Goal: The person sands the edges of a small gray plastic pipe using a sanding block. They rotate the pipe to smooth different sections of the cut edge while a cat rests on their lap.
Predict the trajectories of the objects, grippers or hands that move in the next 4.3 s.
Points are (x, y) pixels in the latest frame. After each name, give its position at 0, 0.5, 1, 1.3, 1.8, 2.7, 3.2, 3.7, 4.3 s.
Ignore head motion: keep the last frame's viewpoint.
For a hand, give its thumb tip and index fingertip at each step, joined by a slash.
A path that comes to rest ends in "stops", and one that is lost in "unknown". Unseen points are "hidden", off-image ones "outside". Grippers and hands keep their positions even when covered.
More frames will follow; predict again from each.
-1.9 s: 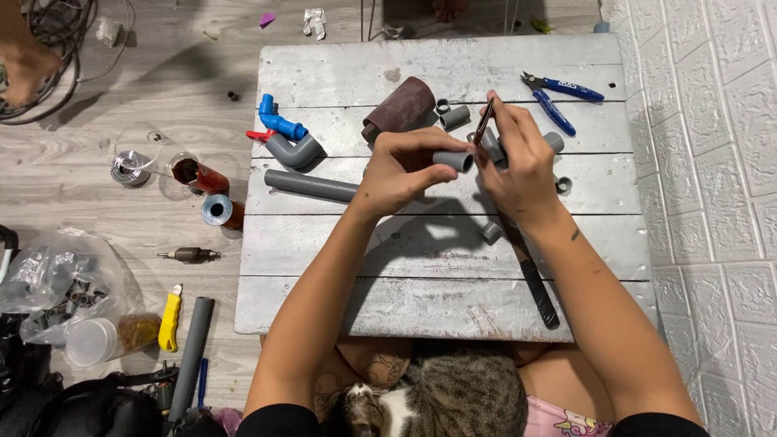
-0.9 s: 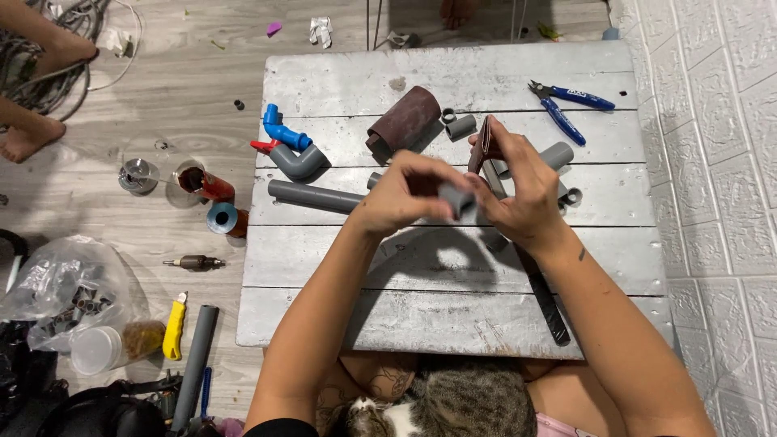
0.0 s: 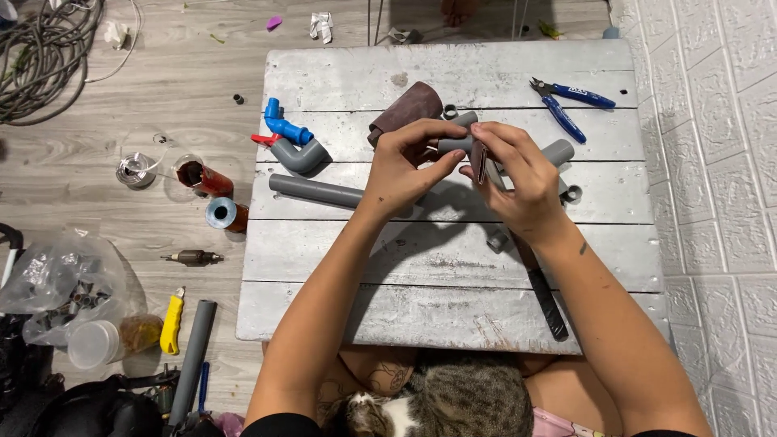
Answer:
short gray plastic pipe: (455, 146) (458, 150) (457, 150) (457, 150) (454, 150) (458, 150) (445, 127) (451, 142) (458, 145)
flat reddish-brown sanding block: (478, 158) (482, 158) (480, 160) (480, 161) (483, 148) (480, 149) (479, 136) (475, 144) (480, 148)
left hand: (462, 152)/(463, 129) (466, 157)/(467, 136) (468, 156)/(469, 136) (468, 157)/(467, 138) (461, 157)/(460, 137) (470, 157)/(465, 123) (459, 138)/(442, 110) (464, 150)/(456, 128) (465, 151)/(467, 126)
right hand: (464, 157)/(473, 126) (464, 155)/(475, 126) (465, 154)/(474, 126) (463, 156)/(474, 127) (459, 163)/(486, 113) (458, 160)/(474, 120) (471, 154)/(496, 100) (461, 156)/(485, 105) (472, 148)/(474, 120)

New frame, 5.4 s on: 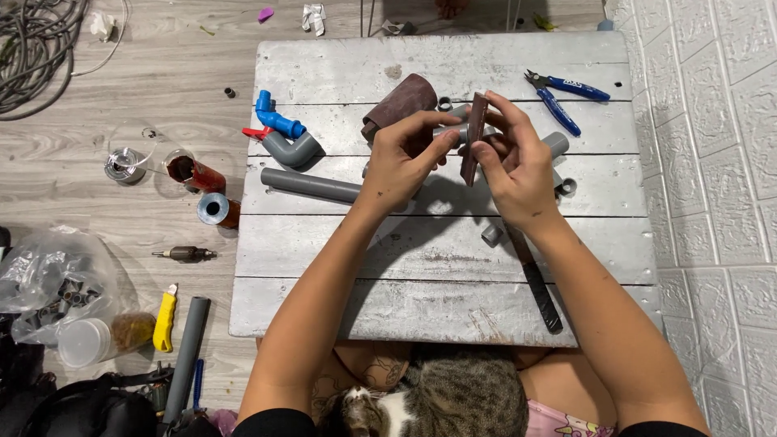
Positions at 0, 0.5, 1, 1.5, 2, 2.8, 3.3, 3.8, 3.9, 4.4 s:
short gray plastic pipe: (450, 134) (440, 124) (439, 125) (432, 121) (434, 122) (435, 126) (434, 123) (457, 129) stops
flat reddish-brown sanding block: (474, 138) (459, 139) (456, 142) (451, 146) (454, 147) (481, 119) (480, 124) (475, 128) (476, 132) (476, 142)
left hand: (453, 134)/(459, 120) (444, 126)/(446, 106) (446, 130)/(445, 110) (440, 126)/(438, 108) (443, 128)/(441, 111) (422, 128)/(421, 132) (420, 126)/(440, 112) (454, 137)/(461, 122) (456, 139)/(461, 123) (460, 144)/(460, 122)
right hand: (474, 141)/(489, 89) (437, 179)/(459, 103) (442, 180)/(462, 110) (437, 182)/(450, 115) (441, 181)/(455, 111) (489, 146)/(482, 104) (489, 150)/(486, 101) (479, 152)/(486, 109) (472, 155)/(483, 111) (474, 156)/(479, 111)

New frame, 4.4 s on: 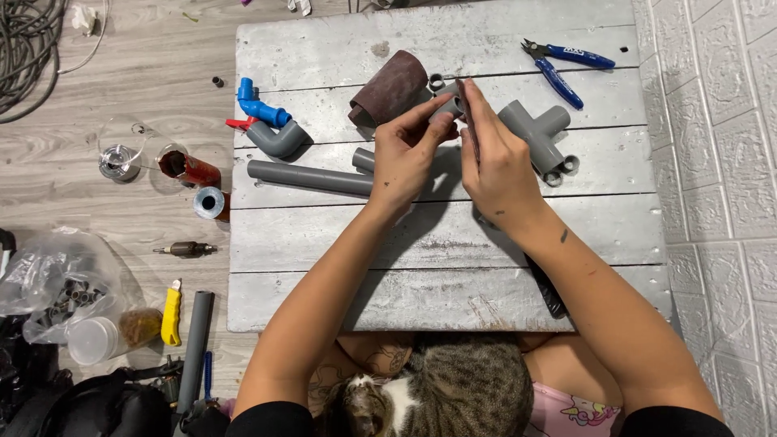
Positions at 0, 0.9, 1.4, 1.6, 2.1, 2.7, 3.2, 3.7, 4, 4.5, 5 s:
short gray plastic pipe: (444, 112) (447, 115) (456, 122) (441, 114) (438, 112) (441, 117) (433, 111) (443, 110) (438, 112) (446, 114) (455, 126)
flat reddish-brown sanding block: (469, 119) (468, 123) (476, 123) (462, 129) (461, 124) (461, 129) (452, 127) (462, 124) (456, 125) (466, 123) (487, 104)
left hand: (451, 122)/(452, 98) (452, 124)/(447, 99) (463, 130)/(458, 104) (455, 125)/(451, 101) (452, 124)/(447, 101) (459, 129)/(453, 105) (448, 124)/(445, 101) (453, 123)/(449, 99) (455, 125)/(450, 100) (456, 127)/(454, 101) (462, 140)/(460, 107)
right hand: (467, 135)/(469, 84) (465, 136)/(462, 88) (472, 134)/(470, 81) (462, 138)/(460, 88) (462, 139)/(458, 84) (466, 142)/(460, 86) (456, 141)/(455, 88) (463, 140)/(464, 81) (463, 136)/(461, 82) (468, 138)/(467, 85) (486, 125)/(497, 60)

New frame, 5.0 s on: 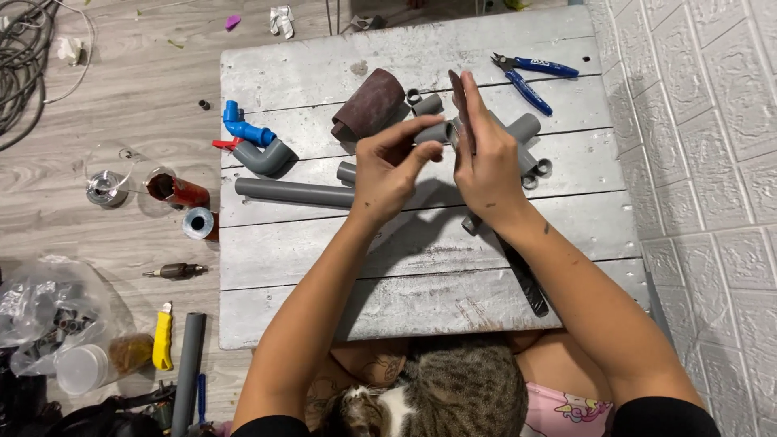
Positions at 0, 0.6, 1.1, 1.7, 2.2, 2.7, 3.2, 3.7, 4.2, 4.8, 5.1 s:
short gray plastic pipe: (433, 134) (432, 122) (434, 125) (426, 125) (421, 127) (412, 122) (414, 117) (414, 118) (398, 109) (404, 115) (407, 114)
flat reddish-brown sanding block: (463, 112) (457, 125) (455, 124) (446, 128) (442, 133) (434, 141) (434, 137) (434, 133) (442, 127) (427, 125) (430, 127)
left hand: (441, 146)/(438, 116) (430, 130)/(433, 107) (440, 139)/(441, 113) (433, 133)/(426, 106) (430, 130)/(423, 108) (425, 128)/(420, 108) (426, 124)/(420, 104) (426, 121)/(419, 101) (411, 116)/(402, 92) (418, 120)/(408, 97) (415, 119)/(410, 96)
right hand: (464, 132)/(469, 71) (456, 144)/(454, 88) (447, 141)/(448, 87) (444, 141)/(436, 94) (440, 155)/(431, 103) (439, 158)/(429, 105) (440, 164)/(433, 103) (439, 149)/(426, 101) (450, 141)/(425, 99) (430, 144)/(426, 111) (437, 139)/(428, 100)

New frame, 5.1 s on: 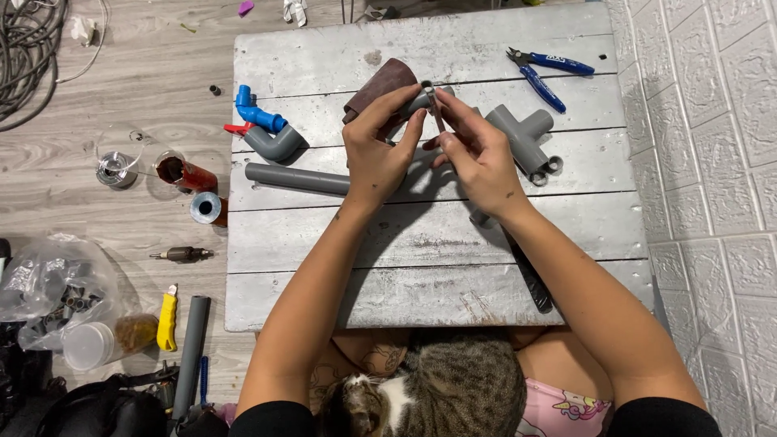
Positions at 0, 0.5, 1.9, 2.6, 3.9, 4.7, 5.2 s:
short gray plastic pipe: (416, 104) (422, 108) (420, 109) (425, 113) (432, 122) (422, 114) (419, 112)
left hand: (424, 110)/(420, 87) (430, 112)/(423, 90) (430, 116)/(425, 95) (435, 118)/(431, 99) (441, 125)/(438, 105) (433, 118)/(427, 99) (431, 119)/(425, 98)
right hand: (445, 132)/(437, 92) (453, 136)/(441, 99) (449, 134)/(433, 95) (450, 138)/(439, 86) (453, 154)/(446, 90) (447, 155)/(436, 91) (444, 155)/(436, 89)

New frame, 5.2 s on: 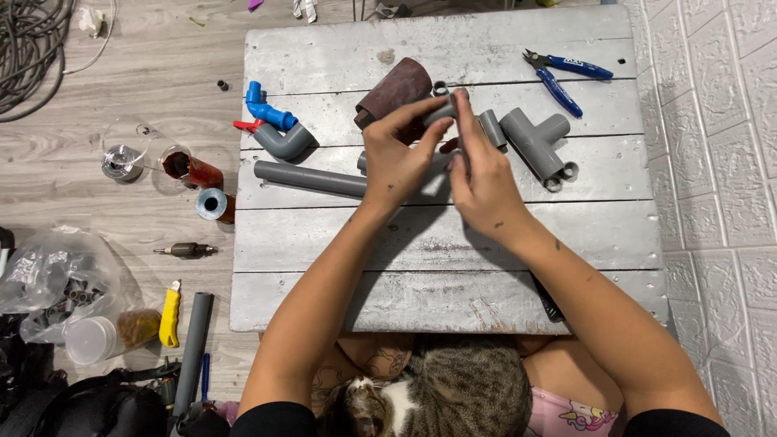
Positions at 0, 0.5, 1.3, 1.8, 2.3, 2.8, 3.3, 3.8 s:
short gray plastic pipe: (439, 114) (451, 123) (443, 117) (459, 130) (449, 123) (456, 130) (459, 132) (449, 125)
left hand: (451, 121)/(446, 100) (457, 125)/(453, 103) (455, 129)/(452, 104) (463, 140)/(465, 113) (460, 135)/(458, 109) (463, 140)/(462, 113) (466, 143)/(467, 116) (462, 137)/(459, 110)
right hand: (463, 158)/(459, 91) (464, 156)/(466, 87) stops

